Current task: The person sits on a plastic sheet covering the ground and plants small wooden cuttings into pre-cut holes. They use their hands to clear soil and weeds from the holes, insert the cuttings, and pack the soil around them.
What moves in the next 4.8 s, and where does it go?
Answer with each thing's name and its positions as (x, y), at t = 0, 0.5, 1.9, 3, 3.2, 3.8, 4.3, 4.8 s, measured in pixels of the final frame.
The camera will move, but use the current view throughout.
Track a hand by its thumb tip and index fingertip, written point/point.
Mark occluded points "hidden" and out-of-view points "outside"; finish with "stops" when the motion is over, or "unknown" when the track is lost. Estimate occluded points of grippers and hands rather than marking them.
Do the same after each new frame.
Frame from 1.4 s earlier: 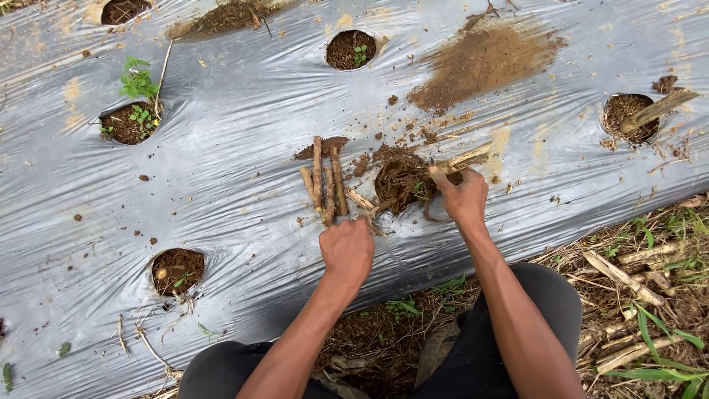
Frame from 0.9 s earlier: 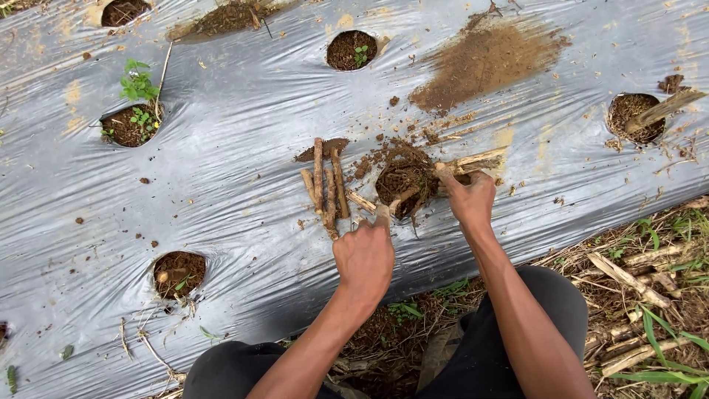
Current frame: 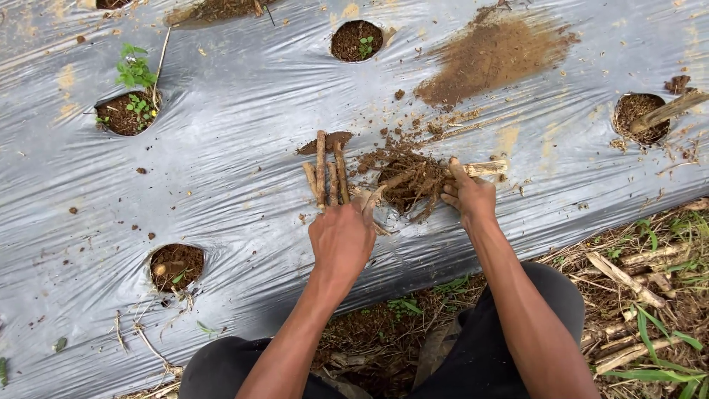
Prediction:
dry corn stalk stub with roots: (445, 174) (446, 176) (457, 170) (439, 176) (438, 173) (434, 172) (475, 153) (523, 156)
soil-covered wooden stick: (390, 184) (393, 196) (374, 179) (377, 194) (401, 176) (383, 160) (370, 135) (338, 134)
left hand: (367, 215)/(365, 224) (379, 221)/(381, 225) (363, 199)/(359, 209) (360, 207)/(360, 213) (376, 205)/(379, 205) (356, 192)/(355, 188) (333, 166)/(330, 178) (306, 163)/(302, 157)
right hand: (455, 165)/(454, 179) (449, 170)/(451, 183) (467, 172)/(477, 184) (450, 202)/(450, 188) (448, 194)/(454, 201) (433, 189)/(434, 168) (474, 164)/(482, 140) (536, 171)/(548, 133)

